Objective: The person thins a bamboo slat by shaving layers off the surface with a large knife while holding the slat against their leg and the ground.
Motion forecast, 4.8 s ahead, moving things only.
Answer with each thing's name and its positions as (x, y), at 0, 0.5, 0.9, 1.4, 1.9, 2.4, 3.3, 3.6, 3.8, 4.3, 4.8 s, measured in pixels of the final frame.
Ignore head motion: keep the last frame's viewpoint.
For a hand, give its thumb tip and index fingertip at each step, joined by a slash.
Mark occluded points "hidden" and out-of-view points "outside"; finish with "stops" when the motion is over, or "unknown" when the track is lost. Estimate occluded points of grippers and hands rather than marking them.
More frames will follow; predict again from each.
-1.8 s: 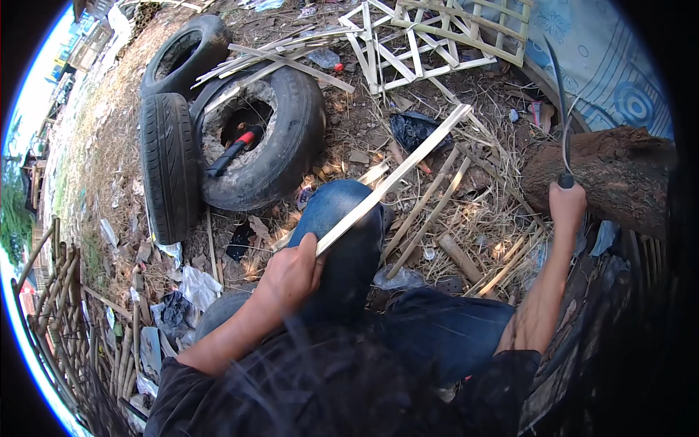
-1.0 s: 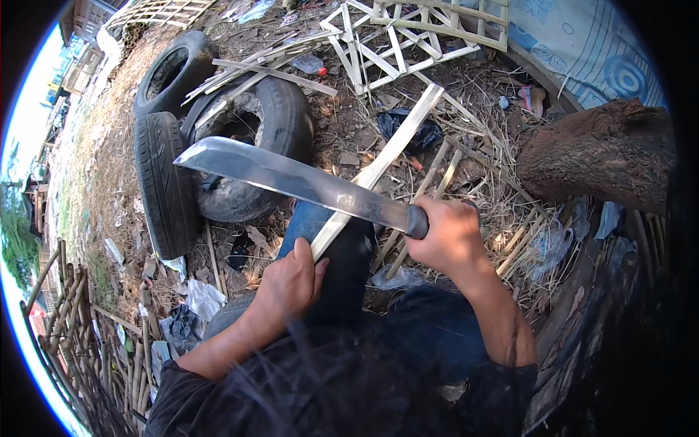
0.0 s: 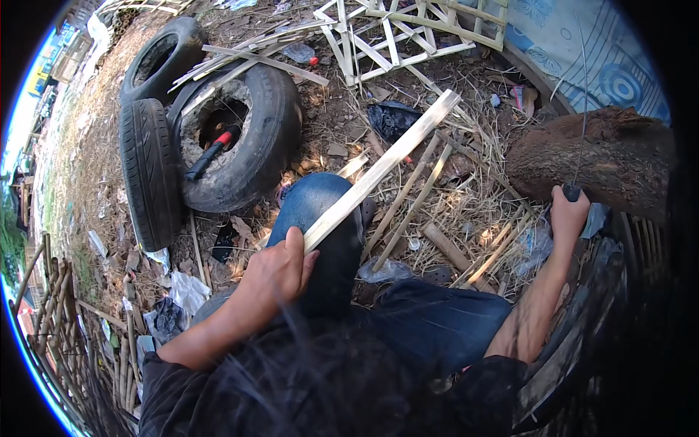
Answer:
large knife with dark handle: (583, 131) (462, 73) (555, 90) (585, 144) (523, 143) (510, 141) (577, 156) (467, 95) (312, 169) (309, 197) (308, 207)
long pale bamboo slat: (379, 172) (400, 161) (463, 100) (530, 64) (383, 114) (414, 241) (455, 178) (413, 137) (401, 155) (402, 169) (403, 166)
left hand: (316, 254)/(294, 246) (332, 240)/(308, 226) (385, 166)/(362, 162) (490, 143)/(492, 136) (450, 197)/(455, 161) (435, 202)/(436, 189) (390, 245)/(385, 245) (362, 232)/(342, 237) (351, 240)/(334, 242) (347, 238)/(335, 238) (347, 237)/(349, 229)
right hand: (559, 188)/(561, 195) (498, 193)/(509, 193) (514, 191)/(519, 205) (519, 186)/(511, 201) (475, 173)/(461, 187) (438, 176)/(443, 177) (496, 174)/(501, 186) (437, 220)/(449, 226) (397, 243)/(403, 232) stops

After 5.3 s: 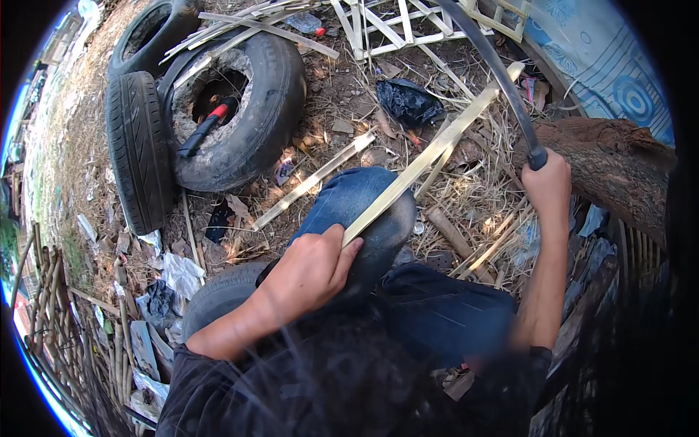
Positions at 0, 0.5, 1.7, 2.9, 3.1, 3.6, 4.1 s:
large knife with dark handle: (506, 82) (340, 174) (330, 194) (386, 166) (441, 101) (514, 108) (317, 226)
long pale bamboo slat: (424, 161) (436, 162) (427, 164) (439, 153) (425, 149) (437, 164) (428, 154)
left hand: (357, 244)/(336, 255) (364, 241)/(350, 256) (370, 239)/(349, 267) (349, 246)/(325, 275) (342, 247)/(323, 273) (354, 253)/(329, 272) (349, 248)/(341, 235)
right hand: (531, 163)/(535, 164) (436, 232)/(445, 220) (421, 232)/(432, 213) (462, 221)/(473, 204) (504, 174)/(508, 166) (518, 220)/(527, 217) (409, 260)/(416, 239)

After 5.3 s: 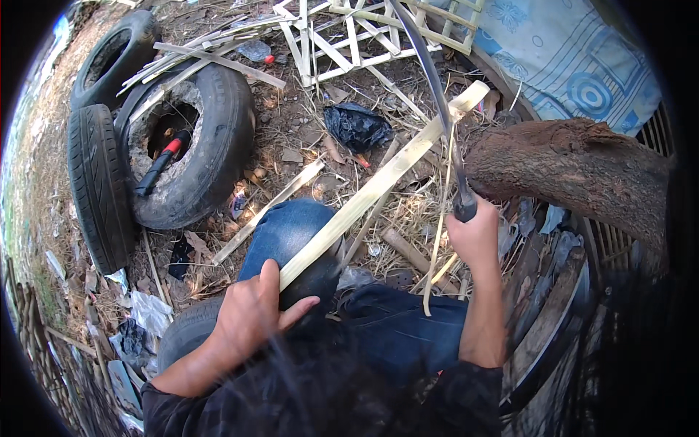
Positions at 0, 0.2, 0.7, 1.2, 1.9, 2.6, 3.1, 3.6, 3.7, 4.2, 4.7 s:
large knife with dark handle: (442, 109) (357, 158) (447, 121) (439, 122) (480, 98) (373, 142) (305, 186) (290, 220) (301, 207) (455, 123) (298, 224)
long pale bamboo slat: (375, 188) (378, 187) (383, 180) (384, 176) (389, 175) (367, 181) (368, 172) (373, 176) (373, 177) (386, 192) (373, 167)
left hand: (312, 297)/(270, 284) (307, 288)/(272, 282) (292, 277)/(267, 275) (290, 275)/(266, 274) (287, 269)/(269, 266) (288, 271)/(266, 280) (288, 274)/(275, 279) (293, 277)/(279, 281) (294, 275)/(279, 279) (295, 275)/(279, 274) (278, 272)/(268, 272)
right hand: (456, 211)/(464, 213) (420, 234)/(428, 228) (467, 205)/(475, 202) (451, 217)/(461, 212) (480, 190)/(489, 187) (429, 225)/(436, 212) (396, 252)/(402, 232) (380, 248)/(389, 228) (387, 241)/(397, 220) (482, 199)/(489, 198) (397, 230)/(408, 215)

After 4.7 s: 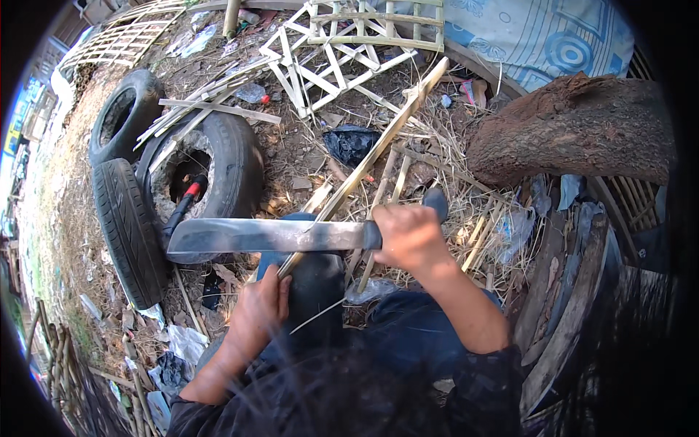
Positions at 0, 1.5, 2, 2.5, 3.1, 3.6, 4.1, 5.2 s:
large knife with dark handle: (300, 236) (418, 114) (349, 171) (350, 181) (434, 112) (490, 115) (496, 127) (276, 245)
long pale bamboo slat: (357, 175) (363, 173) (360, 166) (361, 165) (361, 173) (358, 164) (364, 169) (366, 191)
left hand: (287, 279)/(278, 281) (290, 263)/(278, 275) (285, 264)/(275, 273) (283, 263)/(271, 277) (284, 264)/(272, 275) (279, 263)/(267, 274) (278, 262)/(267, 273) (298, 281)/(278, 280)
right hand: (392, 228)/(398, 212) (461, 180)/(465, 178) (414, 217)/(418, 199) (429, 198)/(433, 185) (466, 186)/(472, 180) (499, 185)/(501, 183) (477, 179)/(481, 185) (361, 266)/(362, 244)

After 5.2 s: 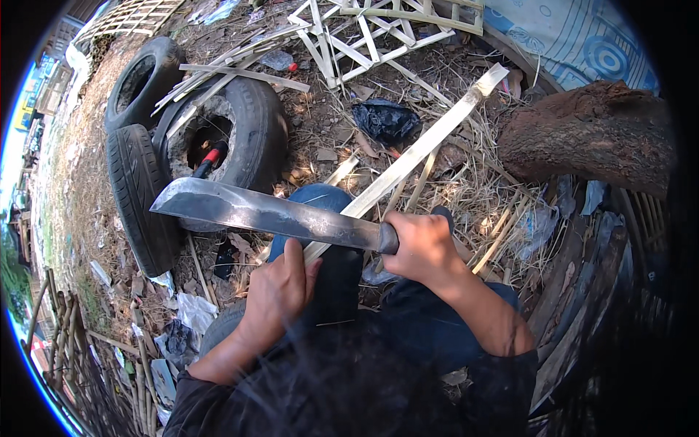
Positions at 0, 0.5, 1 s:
large knife with dark handle: (297, 220) (322, 209) (439, 106)
long pale bamboo slat: (399, 169) (395, 169) (381, 160)
left hand: (318, 261)/(297, 258) (312, 258)/(295, 254) (298, 258)/(280, 252)
right hand: (387, 249)/(389, 226) (413, 227)/(422, 205) (493, 190)/(503, 179)

